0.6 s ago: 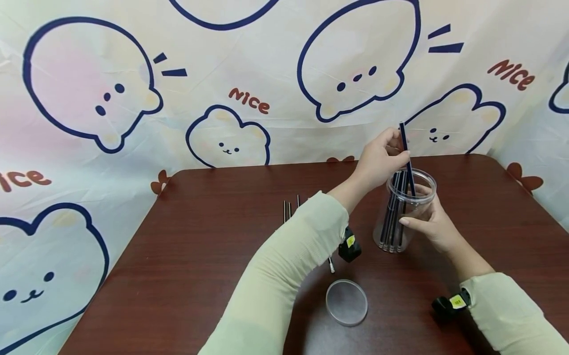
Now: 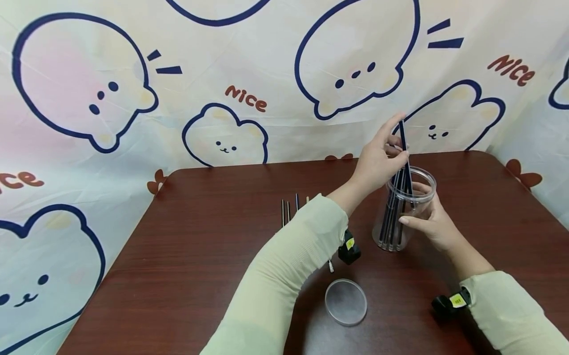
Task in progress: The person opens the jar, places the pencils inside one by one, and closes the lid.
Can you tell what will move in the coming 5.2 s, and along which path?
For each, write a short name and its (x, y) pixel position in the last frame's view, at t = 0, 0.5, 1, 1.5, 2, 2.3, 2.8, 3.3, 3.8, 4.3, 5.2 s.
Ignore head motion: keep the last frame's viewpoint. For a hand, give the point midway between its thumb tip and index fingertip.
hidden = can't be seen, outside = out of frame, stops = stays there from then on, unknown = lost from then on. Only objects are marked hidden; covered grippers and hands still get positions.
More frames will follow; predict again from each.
dark blue pencil: (407, 166) (409, 187) (409, 196) (409, 204) (405, 206) (404, 207) (404, 207) (406, 209) hidden hidden hidden
left hand: (401, 133) (402, 149) (405, 156) (416, 167) (414, 169) (411, 170) (401, 161) (407, 167) (385, 169) (334, 185) (274, 216)

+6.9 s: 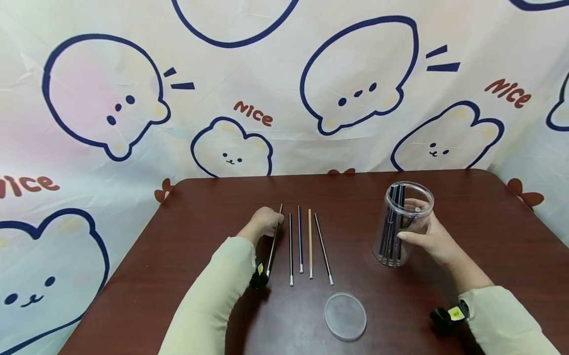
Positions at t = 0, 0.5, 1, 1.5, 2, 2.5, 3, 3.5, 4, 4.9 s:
black pencil with white eraser: (275, 241) (286, 219) (311, 199) (347, 170) (379, 148) (403, 167) (404, 184) (400, 189) (405, 204) (404, 217)
left hand: (275, 219) (280, 197) (301, 174) (334, 143) (362, 122) (392, 147) (396, 162) (394, 166) (391, 165) (360, 185)

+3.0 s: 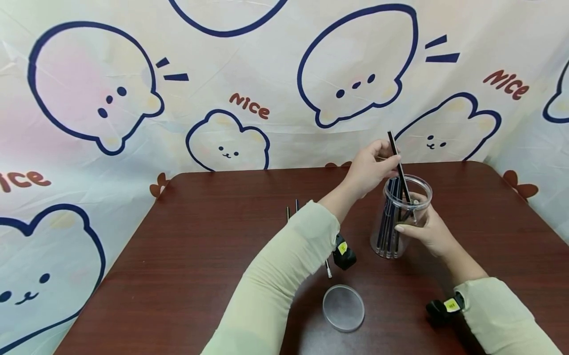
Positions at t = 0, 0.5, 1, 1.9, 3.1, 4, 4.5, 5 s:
black pencil with white eraser: (403, 177) (398, 183) (403, 198) (402, 210) (402, 210) (402, 210) hidden hidden
dark green pencil with white eraser: (288, 213) (288, 213) (288, 213) (288, 213) (288, 213) (288, 213) (281, 243) (279, 243)
left hand: (395, 155) (392, 159) (389, 159) (358, 180) (291, 213) (281, 222) stops

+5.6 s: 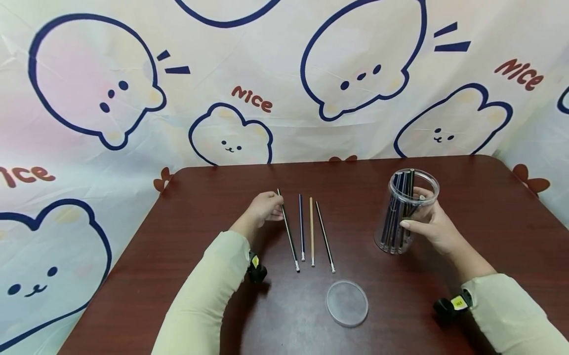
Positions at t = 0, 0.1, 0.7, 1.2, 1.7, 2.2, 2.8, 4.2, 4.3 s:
dark green pencil with white eraser: (288, 230) (289, 228) (304, 198) (329, 165) (363, 140) (396, 132) (415, 148) (412, 171) (412, 171)
left hand: (277, 203) (278, 199) (290, 168) (314, 132) (347, 104) (385, 99) (414, 122) (428, 145) (428, 143)

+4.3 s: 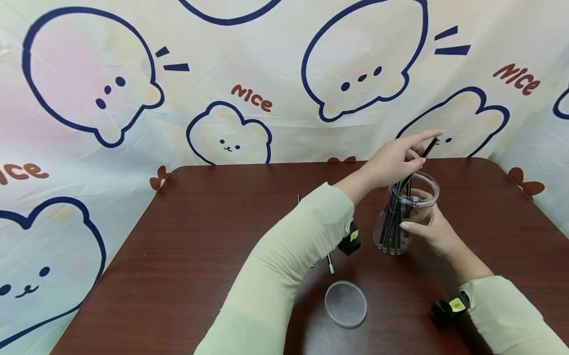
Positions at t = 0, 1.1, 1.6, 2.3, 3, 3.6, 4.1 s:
dark green pencil with white eraser: (413, 173) (401, 203) (410, 210) stops
blue pencil with white eraser: (303, 235) (303, 235) (303, 235) (303, 235) (303, 235) (303, 235) (292, 225)
left hand: (429, 145) (414, 173) (393, 163) (333, 184) (296, 203) (291, 213) (290, 213)

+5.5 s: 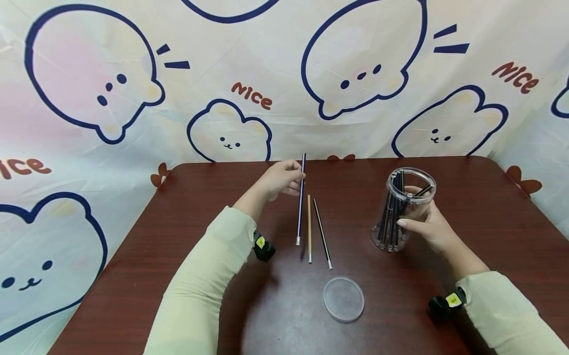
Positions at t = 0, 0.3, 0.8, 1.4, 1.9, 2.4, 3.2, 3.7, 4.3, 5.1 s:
blue pencil with white eraser: (301, 199) (315, 181) (350, 152) (394, 121) (417, 141) (412, 159) (406, 175) (401, 179) (398, 197) (397, 206)
left hand: (297, 173) (308, 157) (342, 126) (387, 96) (415, 122) (413, 138) (409, 150) (410, 145) (407, 161) (376, 168)

